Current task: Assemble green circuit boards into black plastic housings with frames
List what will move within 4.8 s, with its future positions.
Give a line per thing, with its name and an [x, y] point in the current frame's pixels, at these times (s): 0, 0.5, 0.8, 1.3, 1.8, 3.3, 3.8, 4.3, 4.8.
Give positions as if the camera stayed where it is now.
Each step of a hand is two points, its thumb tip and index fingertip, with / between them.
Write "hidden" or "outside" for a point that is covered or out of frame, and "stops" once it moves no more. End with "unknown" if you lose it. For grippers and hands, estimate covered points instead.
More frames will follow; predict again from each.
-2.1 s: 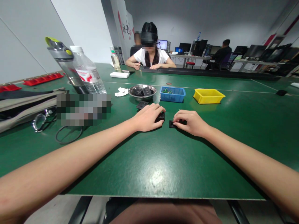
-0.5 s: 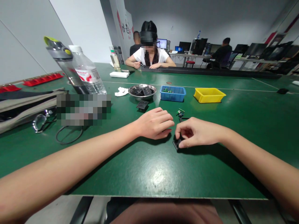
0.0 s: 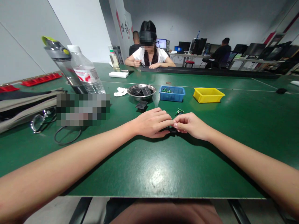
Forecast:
black square plastic cover: [172, 129] [170, 128] [169, 128] [174, 124] [171, 115] [173, 115] [173, 115] [173, 115] [170, 120]
left hand: [171, 131]/[172, 126] [171, 134]/[170, 128] [172, 136]/[171, 126] [172, 129]/[174, 118] [172, 123]/[167, 111] [170, 120]/[170, 109] [170, 121]/[170, 109] [170, 121]/[170, 110] [171, 124]/[174, 114]
right hand: [172, 127]/[174, 130] [169, 132]/[173, 132] [170, 128]/[175, 132] [172, 119]/[176, 125] [172, 123]/[171, 110] [175, 122]/[174, 111] [174, 122]/[174, 112] [174, 122]/[175, 111] [171, 124]/[171, 116]

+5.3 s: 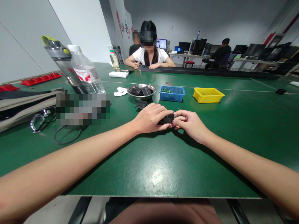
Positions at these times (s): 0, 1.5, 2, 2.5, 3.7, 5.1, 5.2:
right hand: [172, 123]/[173, 119] [174, 123]/[175, 112] [176, 121]/[174, 111] [176, 120]/[175, 113] stops

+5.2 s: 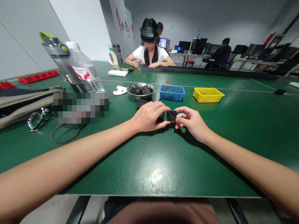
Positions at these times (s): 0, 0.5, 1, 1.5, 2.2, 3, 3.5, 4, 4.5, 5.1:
left hand: [170, 122]/[169, 112] [170, 122]/[168, 112] [171, 124]/[171, 114] [172, 124]/[172, 114] [171, 124]/[173, 112] [169, 119]/[168, 109] [169, 119]/[167, 109] [165, 121]/[163, 114] [166, 123]/[164, 117] [170, 128]/[166, 117]
right hand: [176, 121]/[174, 114] [173, 120]/[178, 115] [172, 124]/[171, 121] [169, 123]/[171, 124] [168, 122]/[170, 124] [172, 117]/[174, 122] [172, 117]/[174, 121] [176, 115]/[177, 119] [175, 118]/[176, 121] [174, 116]/[176, 118]

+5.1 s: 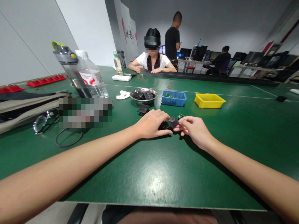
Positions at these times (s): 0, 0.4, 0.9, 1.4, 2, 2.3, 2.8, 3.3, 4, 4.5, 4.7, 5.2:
black square plastic housing: [163, 125] hidden hidden hidden hidden [161, 124] [161, 124] [162, 123] [163, 123] [162, 118] stops
left hand: [172, 133]/[168, 123] [172, 128]/[168, 120] [171, 130]/[171, 119] [172, 128]/[169, 126] [171, 128]/[168, 123] [166, 130]/[165, 122] [167, 133]/[164, 123] [166, 129]/[164, 123] [166, 130]/[164, 122] [162, 124]/[166, 114] stops
right hand: [177, 122]/[178, 124] [175, 122]/[177, 124] [174, 124]/[176, 126] [172, 129]/[175, 127] [176, 128]/[173, 128] [177, 127]/[173, 127] [181, 124]/[178, 127] [177, 129]/[174, 131] [177, 130]/[175, 131] [175, 131]/[175, 131] [175, 131]/[174, 130] [174, 131]/[172, 130]

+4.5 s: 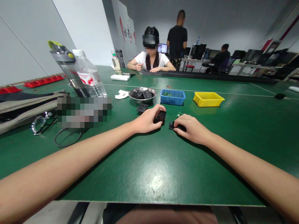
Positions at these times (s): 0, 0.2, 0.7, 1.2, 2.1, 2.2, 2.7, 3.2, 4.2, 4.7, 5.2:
left hand: [161, 123]/[165, 113] [164, 123]/[166, 114] [162, 123]/[165, 115] [163, 123]/[166, 116] [156, 124]/[167, 120] [154, 123]/[167, 122] [156, 124]/[169, 117] [162, 125]/[166, 118] [164, 117]/[165, 118] [161, 124]/[164, 118] [163, 122]/[165, 116]

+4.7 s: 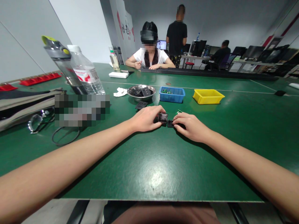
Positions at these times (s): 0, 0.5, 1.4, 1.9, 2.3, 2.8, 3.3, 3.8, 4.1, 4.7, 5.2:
black rectangular plastic frame: hidden hidden [184, 122] [184, 122] [184, 122] [184, 122] [185, 125] [181, 125] [177, 122] [170, 120] [167, 112]
left hand: [160, 122]/[163, 116] [162, 120]/[164, 113] [162, 120]/[163, 112] [162, 120]/[163, 112] [162, 120]/[163, 112] [162, 121]/[162, 113] [163, 120]/[161, 112] [166, 121]/[165, 115] [168, 127]/[169, 116] [167, 127]/[167, 116] [164, 118]/[163, 107]
right hand: [175, 126]/[172, 128] [175, 126]/[172, 127] [189, 113]/[183, 110] [183, 114]/[179, 112] [184, 115]/[182, 116] [186, 113]/[184, 115] [189, 122]/[189, 123] [185, 123]/[186, 124] [185, 120]/[183, 121] [181, 115]/[177, 117] [172, 130]/[170, 127]

